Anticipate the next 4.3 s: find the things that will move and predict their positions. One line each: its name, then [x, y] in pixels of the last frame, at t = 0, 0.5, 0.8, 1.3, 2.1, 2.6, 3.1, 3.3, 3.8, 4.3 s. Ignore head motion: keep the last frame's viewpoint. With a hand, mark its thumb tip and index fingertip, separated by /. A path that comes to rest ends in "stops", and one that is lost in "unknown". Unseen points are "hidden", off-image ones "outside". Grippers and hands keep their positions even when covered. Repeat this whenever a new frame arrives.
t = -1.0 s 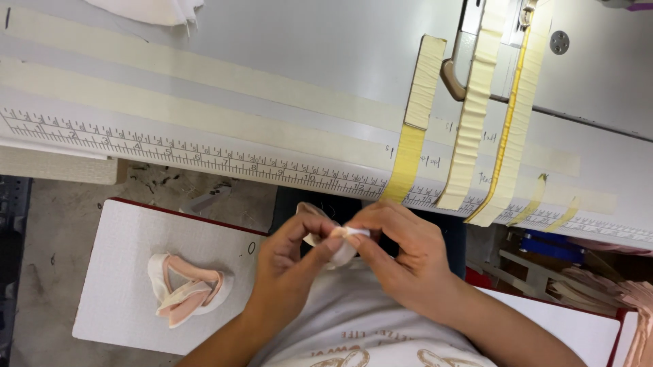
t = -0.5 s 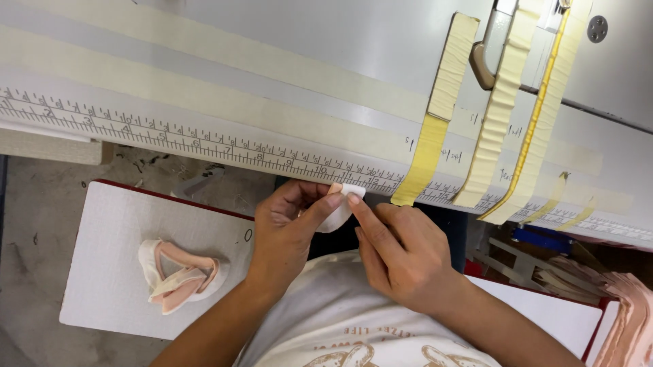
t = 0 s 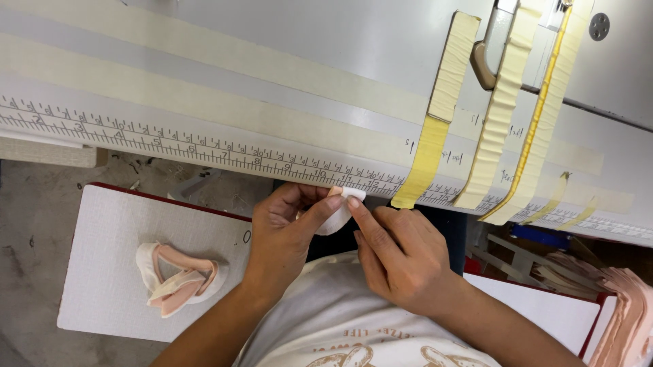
right hand: [361, 229]/[354, 203] [360, 229]/[355, 202] [361, 229]/[354, 203] [360, 230]/[355, 203] [360, 227]/[357, 198] [358, 242]/[357, 213] [364, 231]/[359, 200] stops

